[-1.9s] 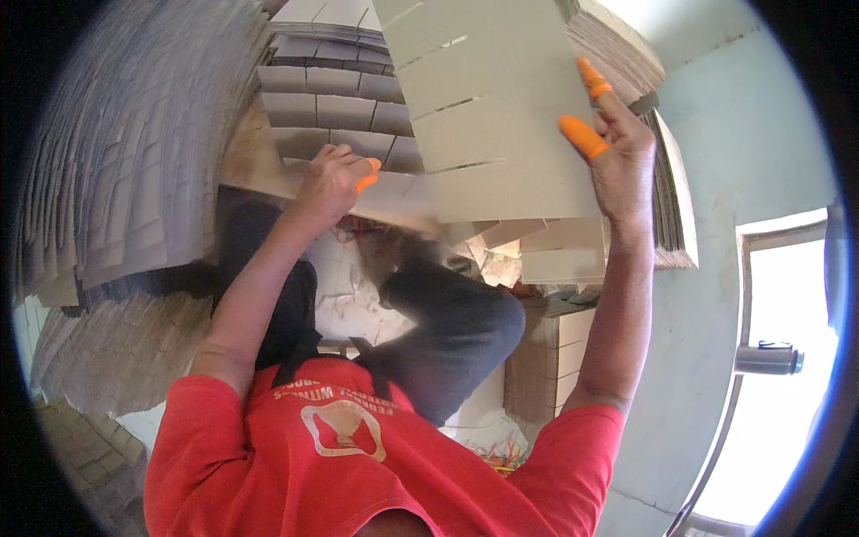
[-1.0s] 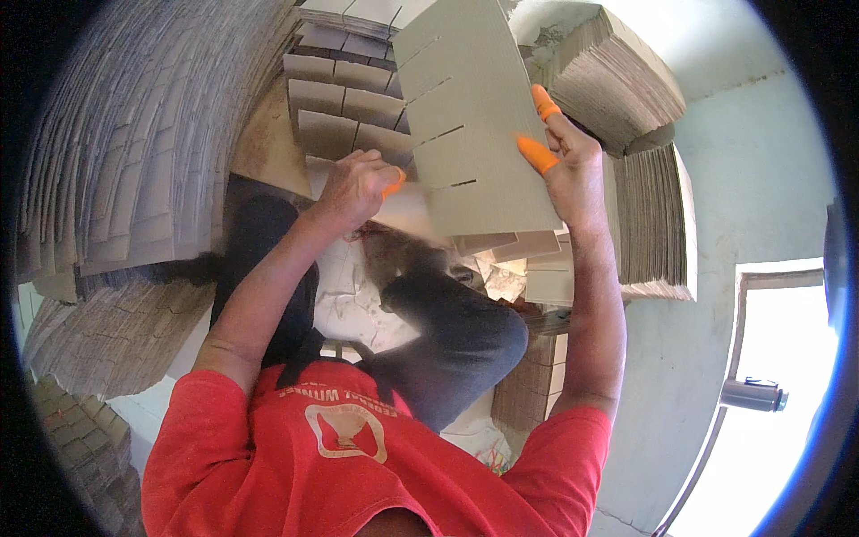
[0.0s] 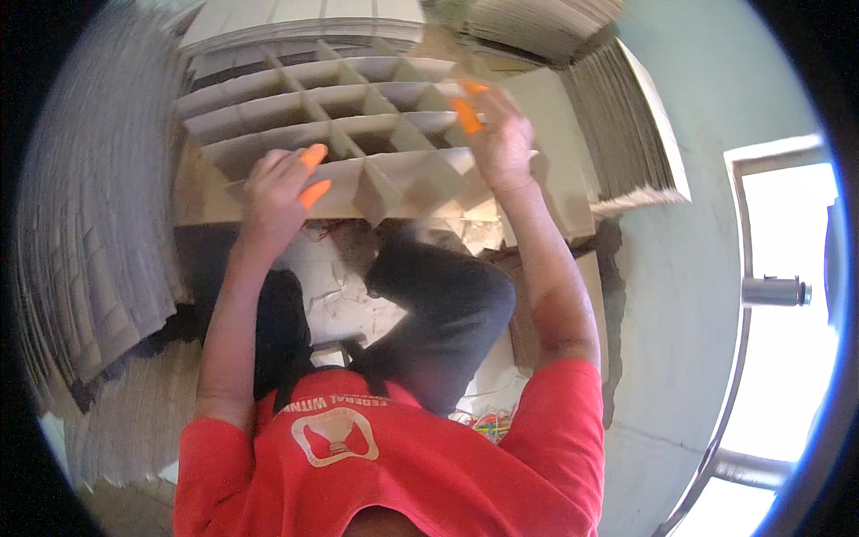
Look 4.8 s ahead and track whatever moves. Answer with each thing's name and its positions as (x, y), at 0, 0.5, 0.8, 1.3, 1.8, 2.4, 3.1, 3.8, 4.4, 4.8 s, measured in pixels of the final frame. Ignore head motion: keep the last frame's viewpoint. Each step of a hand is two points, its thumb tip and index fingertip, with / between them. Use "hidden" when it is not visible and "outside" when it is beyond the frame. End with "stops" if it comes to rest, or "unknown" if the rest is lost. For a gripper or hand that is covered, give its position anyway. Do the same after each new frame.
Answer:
cardboard divider grid: (356, 128) (363, 130) (363, 130) (277, 128) (261, 133) (255, 142) (313, 127) (360, 111) (369, 155) hidden
short slotted cardboard sheet: (548, 141) (543, 155) (583, 128) (349, 35) (294, 60) (278, 82) (261, 129) hidden hidden hidden
short slotted cardboard sheet: hidden hidden hidden hidden hidden hidden (544, 137) (544, 137) (544, 137) (535, 153)
left hand: (320, 182)/(322, 148) (280, 189)/(269, 153) (275, 185)/(262, 149) (271, 186)/(267, 171) (270, 186)/(272, 177) (277, 182)/(276, 178) (281, 175)/(279, 168) (306, 134)/(308, 81) (283, 117)/(292, 101) outside
right hand: (461, 112)/(467, 93) (581, 188)/(597, 184) (600, 164)/(612, 166) (474, 58)/outside (393, 49)/outside (357, 80)/(343, 26) (314, 150)/(310, 143) (401, 85)/(425, 75) (577, 154)/(596, 140) (564, 180)/(581, 165)

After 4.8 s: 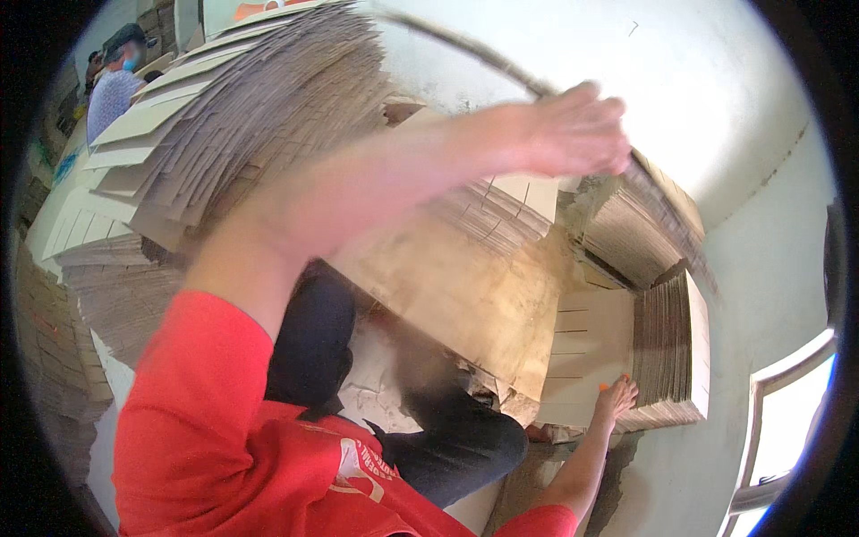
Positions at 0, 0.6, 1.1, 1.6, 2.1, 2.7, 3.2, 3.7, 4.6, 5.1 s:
cardboard divider grid: (550, 101) (212, 53) (211, 52) hidden hidden hidden hidden hidden hidden hidden
short slotted cardboard sheet: (591, 352) (602, 337) (686, 312) (630, 250) (586, 256) (593, 257) (594, 253) (596, 259) (572, 250) (580, 251)
long slotted cardboard strip: (503, 185) (503, 185) (503, 185) (492, 161) (487, 164) (482, 175) (460, 226) (456, 245) (446, 264) (450, 265)
long slotted cardboard strip: hidden hidden hidden hidden hidden hidden (494, 168) (494, 168) (480, 167) (463, 187)
left hand: (589, 146)/(583, 138) (284, 14)/(285, 7) (375, 13)/(379, 2) (479, 161)/(487, 146) (497, 191)/(499, 183) (502, 202)/(511, 196) (484, 261)/(487, 254) (486, 297)/(498, 284) (500, 190)/(511, 184) (492, 203)/(504, 193)
right hand: (606, 385)/(624, 376) (624, 380)/(637, 365) (621, 348)/(624, 353) (588, 291)/(590, 295) (556, 291)/(562, 292) (557, 299)/(561, 293) (553, 305)/(553, 293) (543, 317)/(552, 302) (519, 295)/(521, 289) (519, 286)/(523, 293)

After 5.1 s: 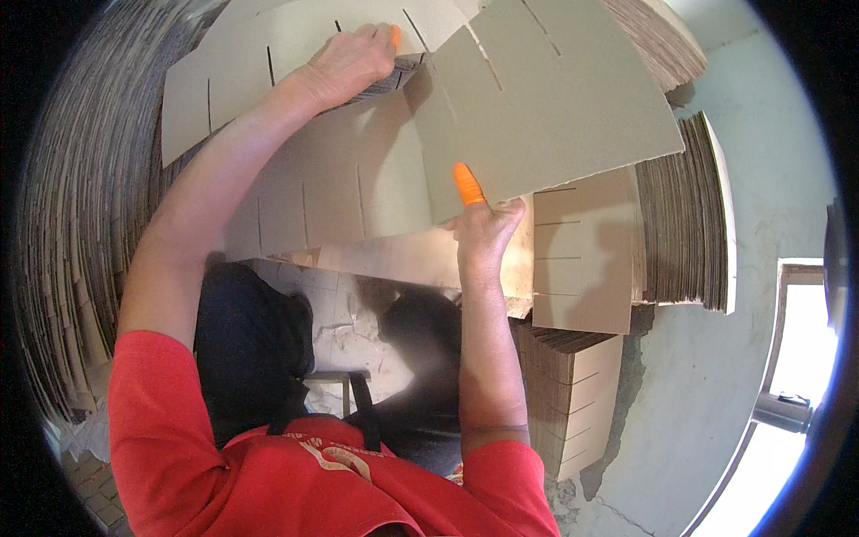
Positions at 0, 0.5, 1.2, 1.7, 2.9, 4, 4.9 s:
short slotted cardboard sheet: (544, 105) (537, 98) (500, 105) (508, 108) (511, 113) (482, 94) (509, 203)
long slotted cardboard strip: (336, 188) (343, 215) hidden hidden hidden hidden hidden
long slotted cardboard strip: (302, 67) (304, 110) (351, 177) (344, 195) hidden hidden hidden
long slotted cardboard strip: hidden (338, 16) (322, 26) (310, 58) (373, 171) hidden hidden
long slotted cardboard strip: hidden hidden hidden hidden (326, 27) (402, 108) (344, 127)
cardboard divider grid: hidden hidden hidden hidden hidden (396, 246) (405, 201)
short slotted cardboard sheet: (584, 252) (584, 252) (584, 252) (584, 252) (584, 252) (584, 252) (588, 230)
left hand: (371, 62)/(385, 39) (388, 145)/(400, 123) (366, 40)/(374, 24) (391, 78)/(402, 63) (376, 39)/(382, 29) (430, 148)/(440, 136) (339, 230)/(345, 211)
right hand: (454, 176)/(465, 184) (494, 178)/(490, 175) (465, 204)/(467, 198) (483, 198)/(467, 187) (512, 206)/(500, 190) (490, 173)/(549, 109) (605, 275)/(629, 258)

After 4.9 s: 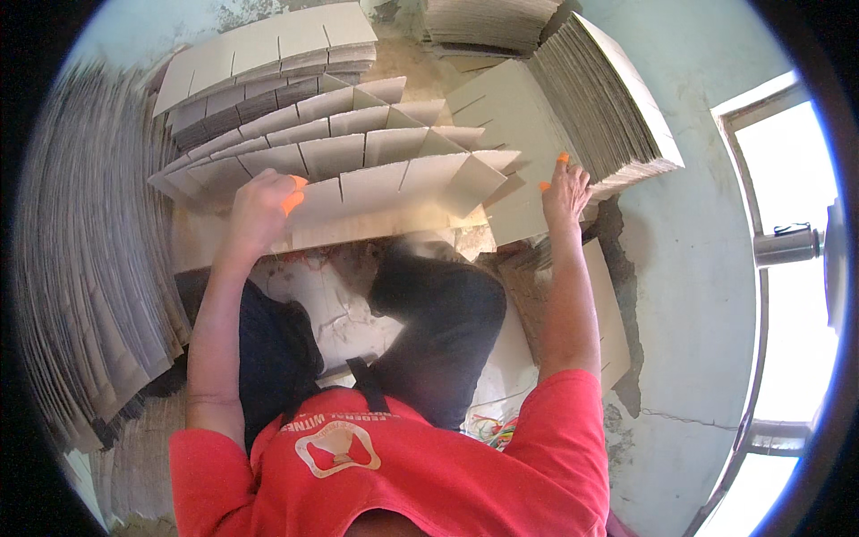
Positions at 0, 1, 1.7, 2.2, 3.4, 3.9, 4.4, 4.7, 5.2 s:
cardboard divider grid: (342, 161) (324, 173) (317, 176) (315, 180) (312, 170) (342, 168) (334, 164) (334, 164) (273, 174)
short slotted cardboard sheet: (513, 145) (459, 105) (432, 106) (412, 115) (373, 151) (372, 161) hidden hidden hidden
short slotted cardboard sheet: hidden hidden hidden hidden (485, 112) (489, 117) (512, 118) (536, 52) (312, 128)
left hand: (298, 199)/(299, 182) (318, 201)/(313, 190) (303, 167)/(297, 159) (300, 165)/(298, 164) (267, 111)/(258, 109) (277, 121)/(299, 93) (226, 152)/(217, 114) (252, 198)/(240, 168) (289, 221)/(285, 210)
right hand: (550, 183)/(565, 159) (547, 102)/(557, 59) (501, 106)/(512, 62) (483, 117)/(486, 82) (408, 158)/(396, 145) (517, 129)/(535, 107) (571, 135)/(580, 120) (588, 87)/(596, 64) (442, 138)/(441, 104)

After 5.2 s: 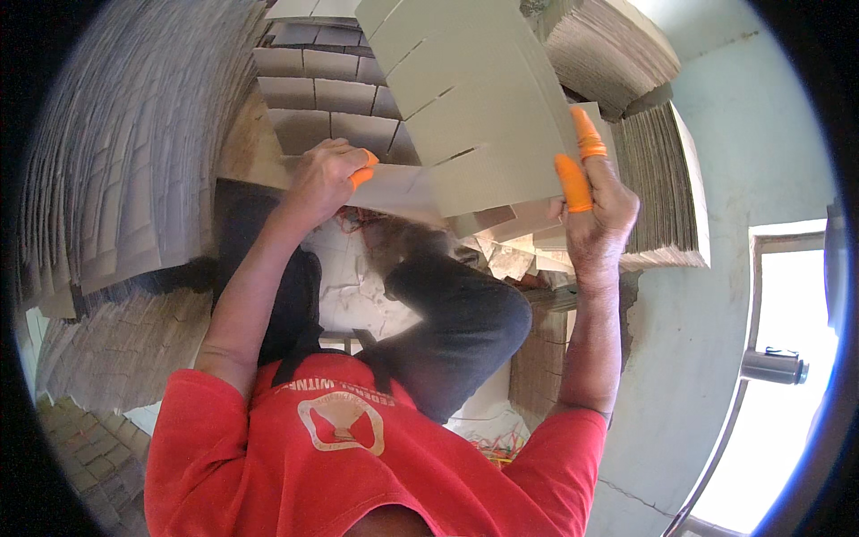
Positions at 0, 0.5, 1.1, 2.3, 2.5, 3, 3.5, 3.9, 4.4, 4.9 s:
cardboard divider grid: (362, 124) (364, 123) (389, 132) (434, 133) (426, 135) (314, 125) (321, 127) (326, 127) (326, 125) (389, 130)
short slotted cardboard sheet: (470, 101) (445, 97) (407, 114) (422, 122) hidden hidden hidden hidden hidden hidden
short slotted cardboard sheet: (579, 173) (579, 173) (579, 173) (580, 172) (622, 127) (403, 96) (371, 93) (359, 94) (353, 87) (322, 123)
left hand: (368, 173)/(370, 160) (369, 169)/(370, 159) (374, 168)/(376, 158) (363, 170)/(369, 154) (349, 166)/(355, 136) (320, 168)/(321, 153) (322, 164)/(321, 157) (323, 163)/(323, 154) (327, 167)/(324, 156) (329, 167)/(328, 149)
right hand: (557, 163)/(566, 135) (544, 148)/(549, 120) (476, 168)/(472, 151) (615, 205)/(627, 201) (643, 187)/(659, 177) (513, 141)/(536, 88) (468, 135)/(466, 71) (444, 155)/(445, 96) (441, 162)/(433, 111) (377, 195)/(367, 152)

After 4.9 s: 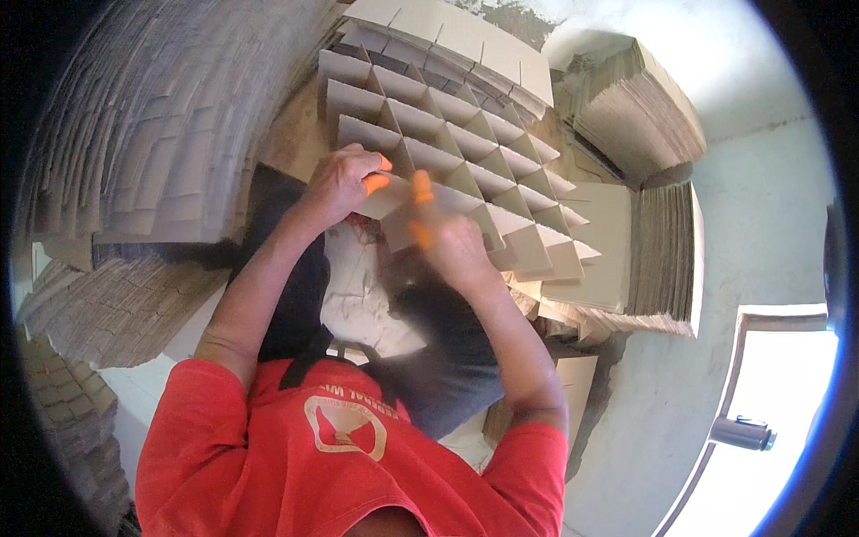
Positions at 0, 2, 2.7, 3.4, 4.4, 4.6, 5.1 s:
short slotted cardboard sheet: (601, 244) (601, 244) (601, 244) (592, 245) (598, 195) (498, 244) (479, 209)
right hand: (420, 221)/(422, 179) (480, 231)/(492, 206) (485, 240)/(494, 223) (609, 277)/(621, 272) (617, 265)/(619, 257) (519, 291)/(518, 282) (519, 273)/(517, 262)

